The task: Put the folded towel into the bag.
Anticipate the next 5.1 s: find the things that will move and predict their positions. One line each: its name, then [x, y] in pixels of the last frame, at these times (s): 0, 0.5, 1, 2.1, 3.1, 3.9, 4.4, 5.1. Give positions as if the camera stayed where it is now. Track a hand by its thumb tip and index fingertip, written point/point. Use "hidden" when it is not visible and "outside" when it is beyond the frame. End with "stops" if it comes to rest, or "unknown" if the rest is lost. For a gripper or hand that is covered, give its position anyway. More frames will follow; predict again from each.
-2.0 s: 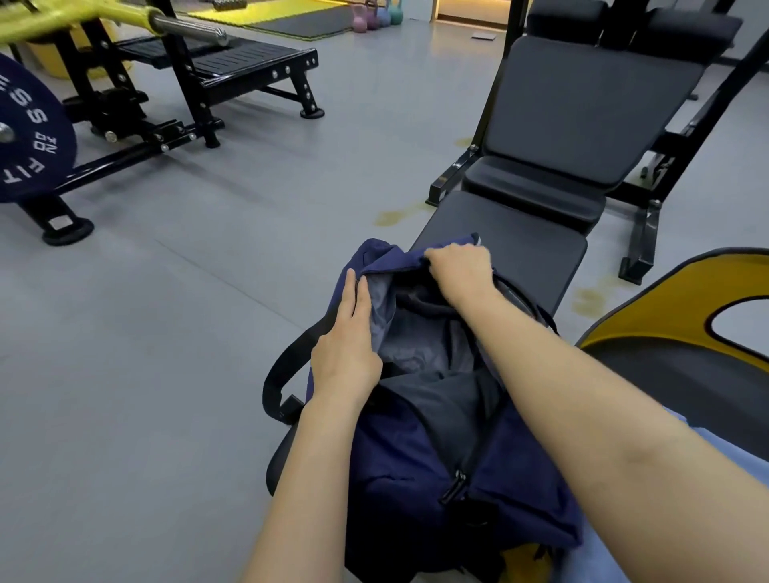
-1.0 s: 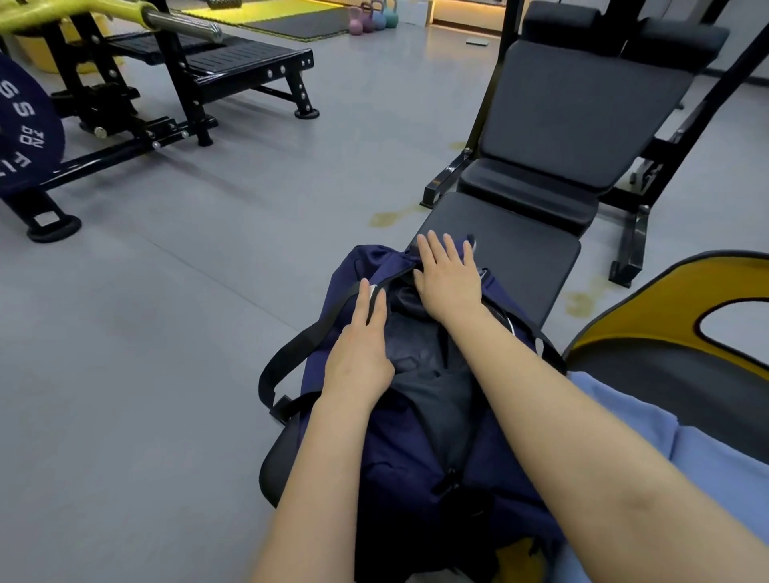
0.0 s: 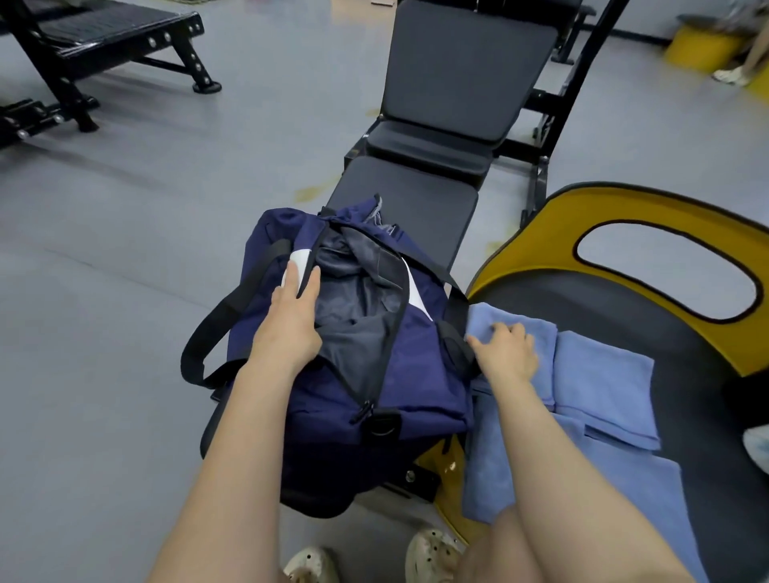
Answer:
folded blue towel: [519, 349] [516, 345] [498, 339] [498, 341] [357, 201] [311, 276] [303, 281] [312, 280]
left hand: [296, 328]/[311, 261] [297, 328]/[313, 260] [300, 327]/[313, 260] [292, 318]/[303, 249] [271, 314]/[278, 239] [251, 306]/[236, 232] stops
right hand: [471, 332]/[498, 325] [486, 340]/[497, 339] [474, 328]/[499, 314] [491, 328]/[516, 331] [377, 232]/[387, 193] [337, 283]/[314, 266] [327, 295]/[310, 286] [318, 319]/[321, 315]

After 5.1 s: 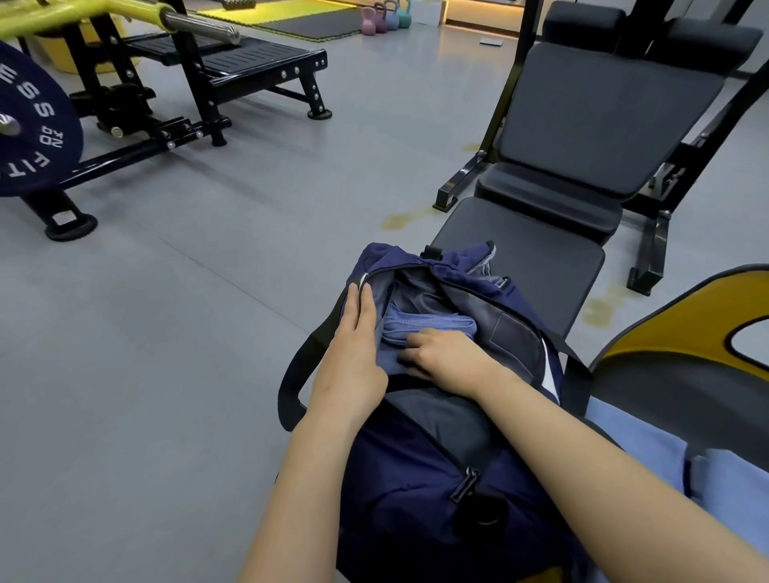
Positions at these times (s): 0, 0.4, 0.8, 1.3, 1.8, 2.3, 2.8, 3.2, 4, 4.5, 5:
folded blue towel: [421, 333] [421, 337] [416, 336] [417, 336] [416, 337] [417, 337] [433, 346] stops
folded blue towel with logo: [643, 442] [643, 442] [643, 442] [643, 442] [643, 442] [643, 442] [643, 442] [643, 442] [655, 460] [636, 449] [645, 453]
left hand: [360, 353]/[363, 276] [364, 350]/[365, 276] [364, 356]/[368, 273] [365, 362]/[369, 276] [370, 367]/[368, 279] [369, 364]/[372, 279] [384, 367]/[404, 288] [387, 372]/[410, 294] [389, 369]/[418, 294] stops
right hand: [415, 373]/[418, 368] [405, 369]/[402, 364] [402, 362]/[415, 346] [408, 366]/[408, 355] [410, 367]/[395, 327] [401, 362]/[395, 324] [453, 327]/[458, 281] [628, 366]/[626, 354] [602, 446]/[612, 432] [625, 424]/[623, 422] [635, 423]/[651, 429]

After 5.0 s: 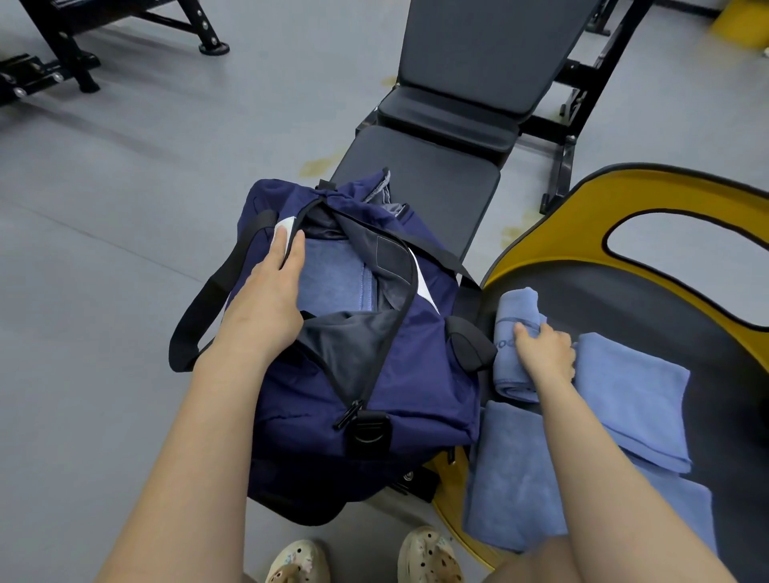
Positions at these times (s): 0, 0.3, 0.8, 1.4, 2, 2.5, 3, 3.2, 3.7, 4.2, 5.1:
navy duffel bag: [351, 337] [350, 337] [350, 337] [349, 342] [335, 346] [330, 342] [329, 343] [328, 344] [329, 344] [332, 342] [347, 342]
folded blue towel with logo: [517, 343] [515, 345] [517, 340] [470, 243] [264, 214] [285, 260] [281, 262] [276, 259] [293, 269] [297, 267] [303, 273]
left hand: [272, 301]/[294, 222] [270, 301]/[293, 222] [264, 299]/[287, 216] [256, 298]/[272, 214] [236, 301]/[230, 212] [234, 295]/[227, 207] [229, 295]/[224, 204] [230, 298]/[228, 206] [230, 300]/[230, 208] [234, 296]/[229, 207] [228, 298]/[233, 201]
right hand: [522, 323]/[538, 326] [513, 329]/[548, 338] [510, 321]/[528, 332] [477, 253]/[478, 236] [321, 240]/[310, 208] [324, 265]/[307, 250] [324, 273]/[307, 253] [324, 286]/[315, 257] [311, 305]/[314, 309] [292, 302]/[278, 273] [396, 223]/[388, 208]

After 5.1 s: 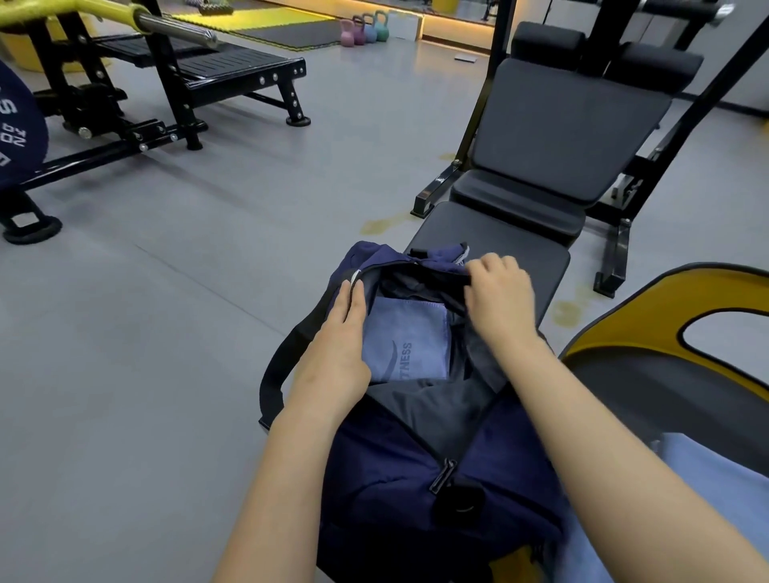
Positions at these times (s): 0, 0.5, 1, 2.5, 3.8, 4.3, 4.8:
folded blue towel: outside outside outside outside outside [750, 514] [657, 460]
folded blue towel: [719, 487] [719, 487] [719, 487] [719, 487] [719, 487] [704, 566] [622, 515]
left hand: [337, 355]/[354, 269] [339, 354]/[350, 271] [361, 354]/[377, 280] [590, 569]/[544, 543] [749, 483]/[700, 473] [740, 489]/[697, 472] [636, 432]/[609, 422]
right hand: [481, 297]/[475, 283] [385, 354]/[395, 313] [396, 338]/[403, 299] outside/[643, 537] outside outside [697, 465]/[692, 456]

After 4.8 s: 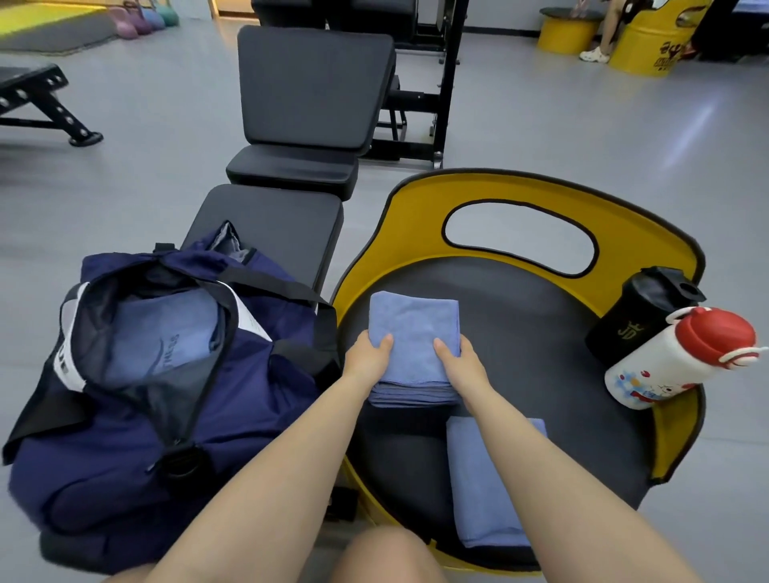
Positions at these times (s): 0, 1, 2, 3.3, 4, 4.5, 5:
navy duffel bag: [168, 391] [168, 391] [168, 391] [168, 391] [168, 391] [173, 406] [198, 399]
folded blue towel: [413, 345] [393, 337] stops
folded blue towel: [413, 398] [394, 392] [392, 395] hidden hidden hidden hidden
folded blue towel: [487, 481] [487, 481] [506, 486] [390, 389] [216, 348] [131, 334] [104, 314]
left hand: [388, 331]/[379, 331] [379, 317]/[358, 317] [480, 461]/[463, 444] [365, 358]/[348, 339] [234, 309]/[240, 289] [126, 328]/[135, 313] [74, 372]/[60, 306]
right hand: [436, 337]/[444, 331] [418, 342]/[430, 323] [511, 452]/[529, 416] [413, 343]/[438, 338] [229, 323]/[273, 330] [171, 323]/[202, 317] [133, 308]/[165, 291]

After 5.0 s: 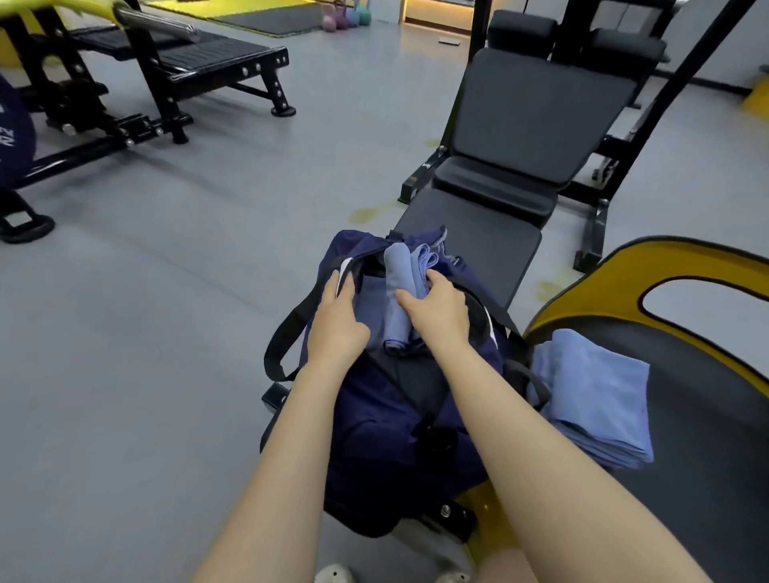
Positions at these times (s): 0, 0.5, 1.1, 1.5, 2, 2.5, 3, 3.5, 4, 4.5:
folded blue towel: [405, 292] [386, 297] [377, 302] [387, 301] [389, 305] [389, 305] [382, 305] [390, 309] [399, 308] [399, 308]
left hand: [346, 326]/[346, 268] [338, 310]/[346, 258] [327, 313]/[337, 251] [326, 305]/[329, 245] [324, 314]/[336, 248] [321, 314]/[330, 249] [313, 315]/[323, 249] [320, 313]/[331, 246] [352, 326]/[359, 269] [368, 339]/[383, 283]
right hand: [400, 289]/[418, 280] [381, 295]/[396, 273] [393, 302]/[404, 296] [348, 338]/[347, 305] [454, 273]/[444, 258] [434, 286]/[421, 273] [382, 317]/[386, 292] [346, 319]/[353, 287] [385, 302]/[393, 271] [527, 322]/[542, 306]

